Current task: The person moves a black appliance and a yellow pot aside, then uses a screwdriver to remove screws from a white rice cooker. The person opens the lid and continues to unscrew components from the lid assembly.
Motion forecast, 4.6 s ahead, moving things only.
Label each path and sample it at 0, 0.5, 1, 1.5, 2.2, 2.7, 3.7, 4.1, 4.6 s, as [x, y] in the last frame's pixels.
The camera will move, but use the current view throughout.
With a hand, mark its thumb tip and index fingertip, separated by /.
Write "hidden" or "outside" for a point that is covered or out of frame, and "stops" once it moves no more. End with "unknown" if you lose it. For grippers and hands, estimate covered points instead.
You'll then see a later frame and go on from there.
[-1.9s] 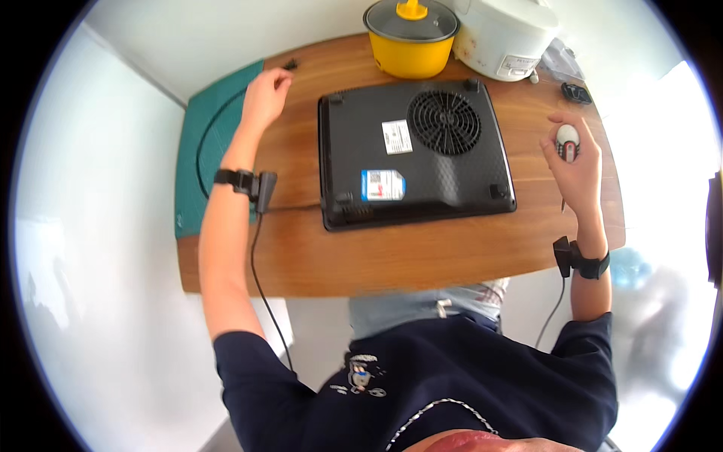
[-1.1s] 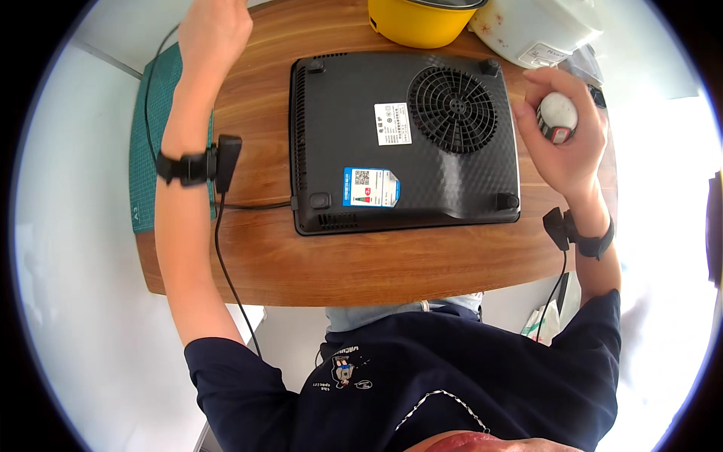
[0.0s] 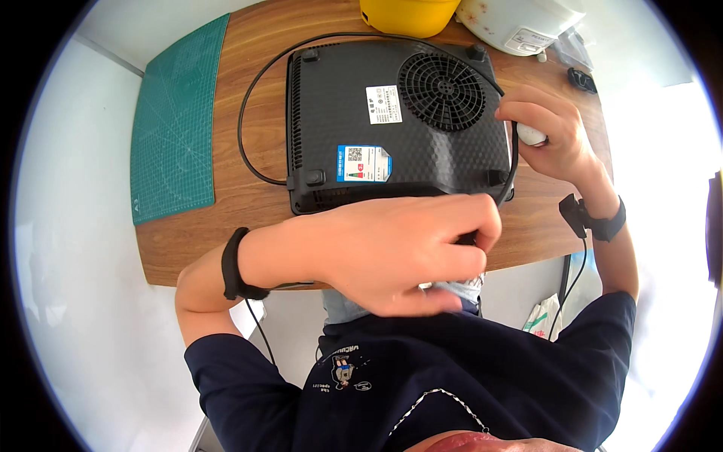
black power cord with plug: [465, 241] [445, 182] [499, 184] [504, 173] [490, 163] [480, 157] [461, 204] stops
red and white screwdriver: [531, 133] [543, 152] [533, 132] [539, 122] [527, 151] [531, 148] [515, 101] stops
left hand: [434, 275]/[458, 274] [431, 206]/[473, 190] [473, 218]/[505, 191] [483, 205]/[505, 173] [470, 195]/[486, 168] [450, 201]/[470, 173] [442, 185]/[469, 148] [239, 79]/[243, 64] [254, 85]/[266, 71]
right hand: [518, 128]/[503, 115] [526, 107]/[516, 94] [529, 117]/[517, 99] [526, 116]/[516, 96] [516, 149]/[506, 125] [514, 99]/[523, 90] [528, 103]/[535, 91] [565, 122]/[563, 103] [511, 124]/[515, 93]

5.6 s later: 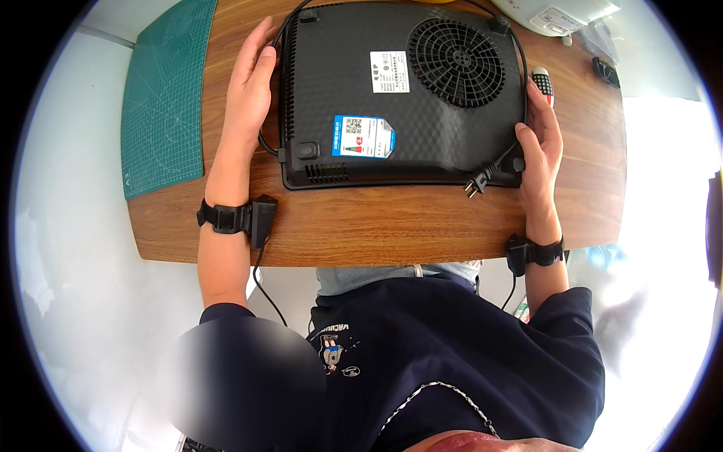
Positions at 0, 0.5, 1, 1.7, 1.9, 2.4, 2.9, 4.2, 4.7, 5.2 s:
black induction cooker: [401, 93] [402, 93] [400, 93] [404, 93] [403, 91] [401, 92] [401, 92] [400, 93] [399, 94] [393, 105]
black power cord with plug: [479, 182] [479, 182] [479, 182] [479, 182] [479, 182] [479, 182] [479, 182] [479, 182] [479, 182] [477, 205]
left hand: [269, 46]/[278, 26] [286, 44]/[290, 18] [277, 40]/[276, 21] [274, 75]/[260, 53] [275, 77]/[259, 54] [276, 73]/[270, 51] [292, 74]/[278, 53] [301, 82]/[285, 55] [276, 74]/[277, 51] [253, 70]/[281, 59]
right hand: [521, 126]/[527, 85] [522, 119]/[521, 102] [521, 117]/[529, 91] [524, 122]/[537, 93] [523, 123]/[535, 94] [524, 125]/[535, 92] [520, 124]/[537, 91] [511, 133]/[535, 96] [509, 136]/[533, 96] [520, 132]/[529, 95]

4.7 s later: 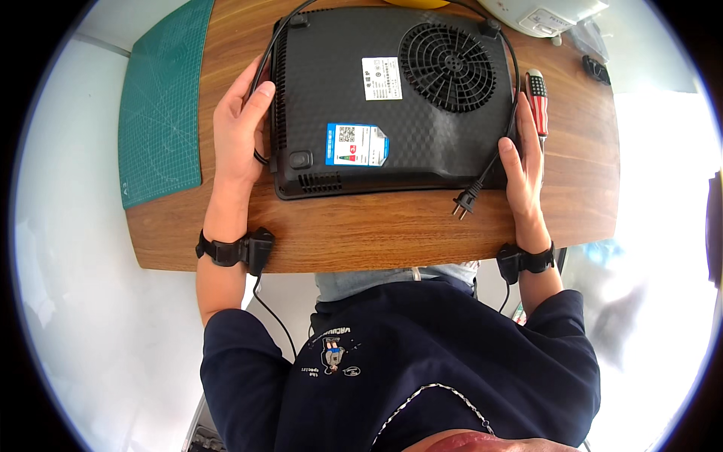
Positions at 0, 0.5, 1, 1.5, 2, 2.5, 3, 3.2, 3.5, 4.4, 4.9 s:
black induction cooker: [391, 99] [385, 111] [384, 112] [379, 111] [378, 104] [374, 103] [356, 104] [358, 109] [366, 103] [334, 221] [376, 192]
black power cord with plug: [465, 200] [472, 207] [470, 207] [473, 208] [473, 203] [467, 205] [457, 211] [460, 207] [465, 182] [473, 169] [511, 140]
left hand: [268, 81]/[269, 58] [245, 78]/[273, 66] [247, 79]/[273, 74] [246, 77]/[275, 71] [252, 74]/[276, 59] [248, 73]/[266, 59] [237, 73]/[255, 63] [239, 80]/[259, 67] [252, 111]/[232, 77] [221, 128]/[187, 128] [279, 121]/[241, 128]
right hand: [501, 137]/[523, 97] [511, 133]/[519, 96] [518, 123]/[530, 93] [519, 105]/[524, 88] [520, 101]/[518, 82] [518, 100]/[516, 80] [516, 107]/[509, 90] [518, 105]/[514, 88] [503, 69]/[498, 55] outside outside

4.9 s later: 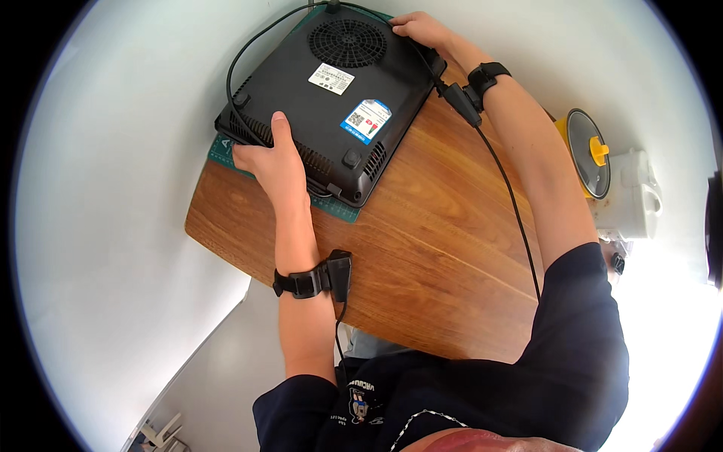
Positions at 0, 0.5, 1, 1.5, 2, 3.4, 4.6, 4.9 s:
black induction cooker: [333, 102] [336, 108] [261, 124] stops
black power cord with plug: [439, 85] [399, 93] [355, 106] stops
yellow pot with glass lid: [581, 155] [581, 155] [581, 155] [581, 155] [547, 174] [481, 152] [461, 143] [418, 78]
left hand: [278, 114]/[247, 133] [282, 123]/[241, 155] [274, 121]/[212, 136] [389, 134]/[376, 91] [423, 219]/[423, 187] [468, 194]/[471, 111] [460, 175]/[456, 107] [428, 103]/[409, 31]
right hand: [395, 29]/[389, 21] [395, 37]/[388, 31] [407, 27]/[405, 22] [588, 158]/[592, 137] [524, 192]/[569, 173] [469, 191]/[508, 155] [469, 193]/[494, 162] [442, 138]/[472, 98]

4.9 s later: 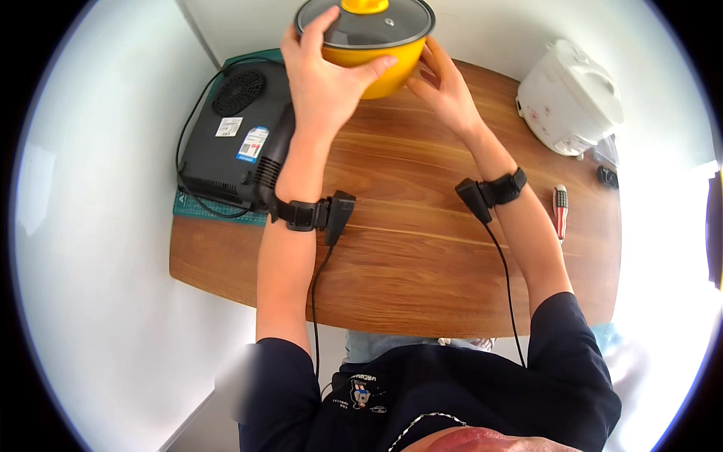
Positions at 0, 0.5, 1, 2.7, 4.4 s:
red and white screwdriver: [560, 220] [560, 220] [560, 220] [561, 219] [591, 200]
yellow pot with glass lid: [366, 43] [238, 66] [231, 77] [240, 78] [240, 78]
white rice cooker: [568, 99] [568, 99] [568, 99] [571, 100] [467, 97]
left hand: [385, 58]/[340, 8] [253, 65]/[203, 51] [252, 86]/[195, 72] [621, 114]/[625, 89] [410, 74]/[424, 66]
right hand: [410, 80]/[423, 35] [289, 76]/[277, 33] [299, 144]/[292, 84] [556, 190]/[560, 177] [609, 205]/[613, 200]

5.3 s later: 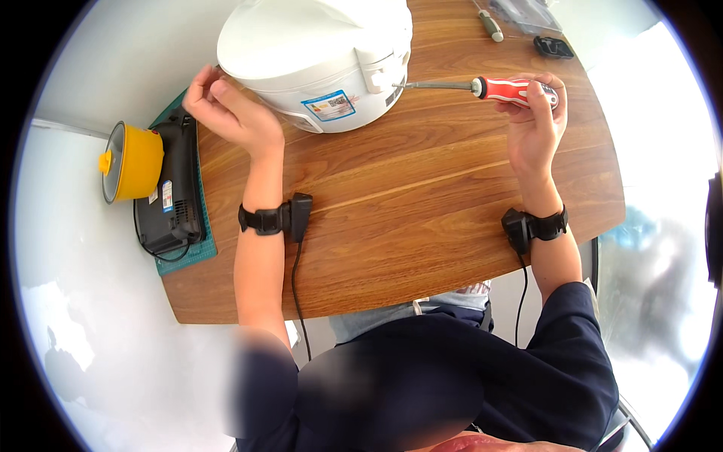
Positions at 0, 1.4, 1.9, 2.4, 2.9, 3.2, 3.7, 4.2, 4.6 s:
red and white screwdriver: [497, 88] [344, 162] [253, 164] [256, 165] [258, 169] [257, 173] [258, 175] stops
left hand: [225, 85]/[218, 65] [209, 172]/[207, 164] [197, 223]/[197, 220] [202, 220]/[199, 219] stops
right hand: [534, 84]/[537, 77] [356, 130]/[350, 128] [259, 142]/[262, 149] [263, 143]/[268, 145] [262, 147]/[271, 143] [261, 151]/[269, 145] [262, 152]/[268, 149] stops

